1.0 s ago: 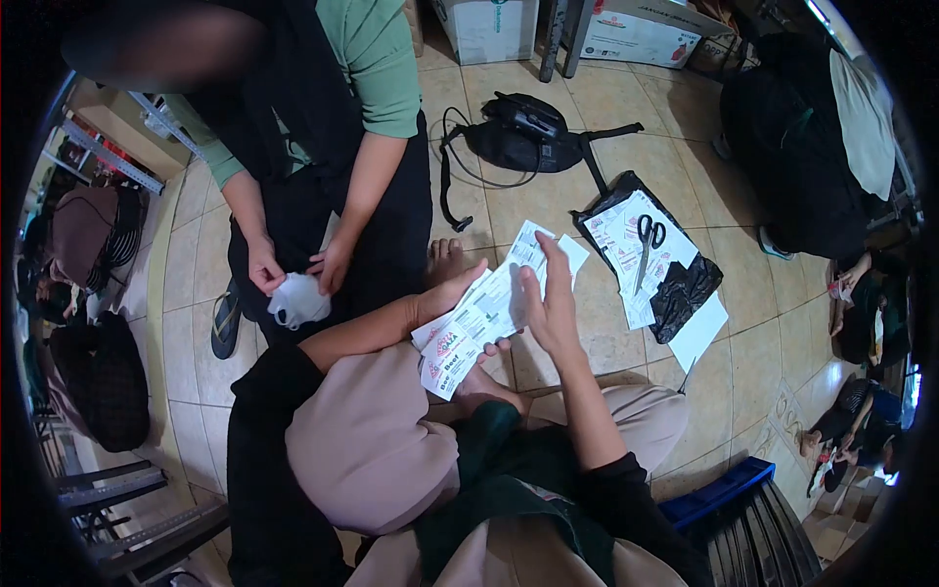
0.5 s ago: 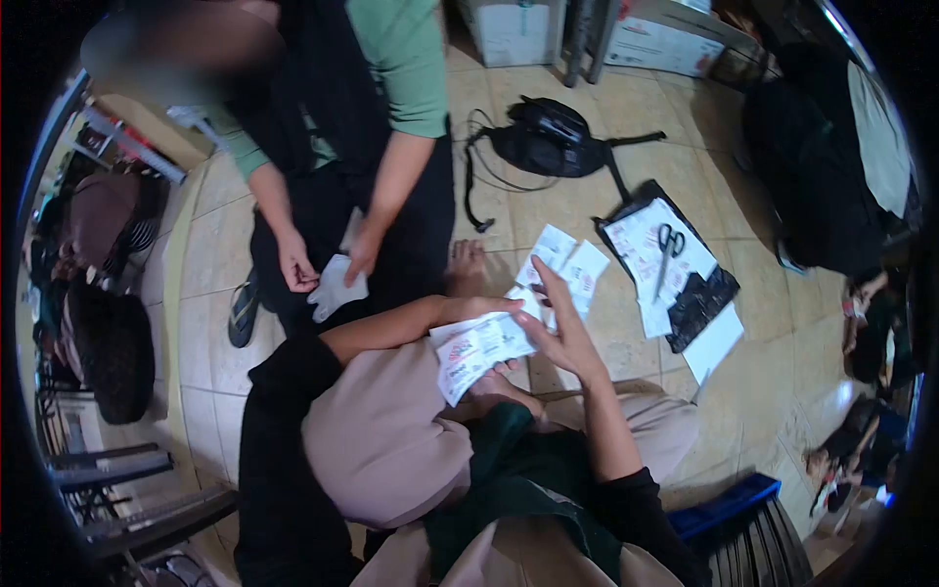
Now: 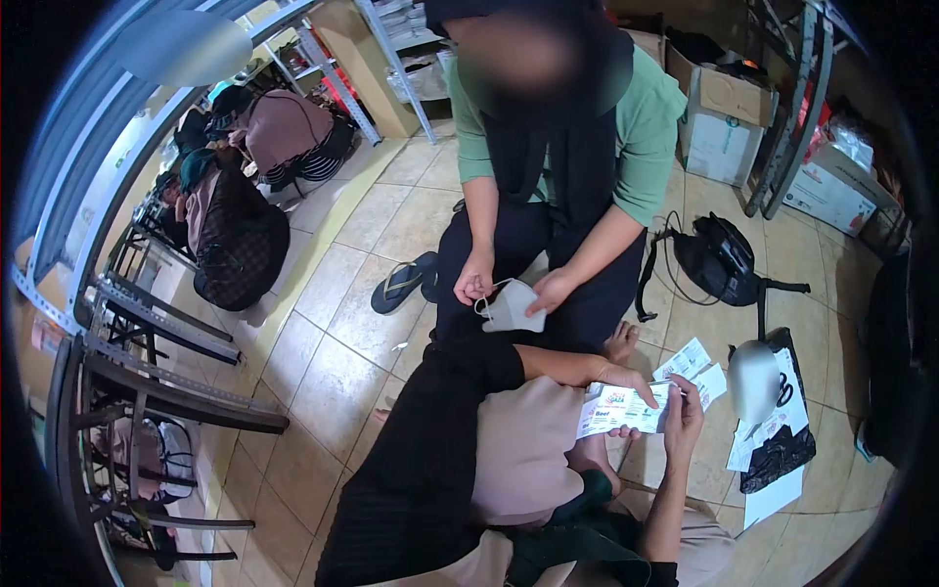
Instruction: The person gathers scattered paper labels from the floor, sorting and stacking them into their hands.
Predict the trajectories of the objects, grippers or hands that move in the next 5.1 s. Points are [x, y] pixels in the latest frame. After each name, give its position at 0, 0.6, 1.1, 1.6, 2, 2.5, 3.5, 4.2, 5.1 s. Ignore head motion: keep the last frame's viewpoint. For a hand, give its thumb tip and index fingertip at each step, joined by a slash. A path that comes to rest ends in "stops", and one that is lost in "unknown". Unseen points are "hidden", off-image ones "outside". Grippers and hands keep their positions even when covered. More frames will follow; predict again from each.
stack of white printed paper labels: [622, 409] [619, 397] [614, 387] [614, 387] [615, 387] [615, 386] [616, 385] [627, 386] [628, 382]
white printed paper label: [707, 386] [707, 386] [707, 386] [707, 386] [708, 385] [690, 407] [697, 419] [706, 414] [675, 450]
left hand: [659, 406]/[650, 431] [646, 393]/[643, 411] [639, 385]/[634, 397] [639, 385]/[637, 397] [639, 385]/[635, 397] [640, 385]/[636, 396] [640, 377]/[639, 394] [646, 370]/[658, 392] [645, 368]/[655, 386]
right hand: [677, 391]/[675, 379] [694, 405]/[694, 394] [689, 407]/[718, 397] [705, 386]/[734, 368] [719, 385]/[728, 377] [689, 444]/[692, 434] [703, 450]/[700, 446] [709, 443]/[732, 428] [693, 438]/[695, 421]

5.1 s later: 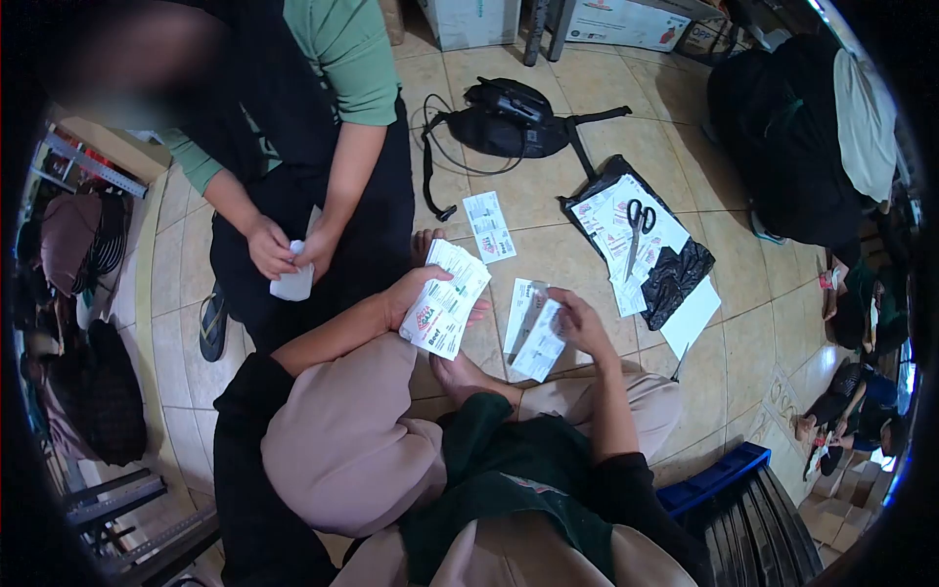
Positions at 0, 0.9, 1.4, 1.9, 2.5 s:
stack of white printed paper labels: [445, 299] [483, 297] [478, 292] stops
white printed paper label: [543, 339] [523, 298] [534, 294] [536, 290] [544, 286]
left hand: [452, 277]/[481, 285] [487, 294]/[499, 292] [488, 292]/[495, 290] [491, 291]/[499, 283] [498, 295]/[500, 278]
right hand: [562, 311]/[553, 294] [516, 309]/[520, 291] [529, 301]/[525, 290] [521, 303]/[521, 291] [539, 298]/[534, 288]

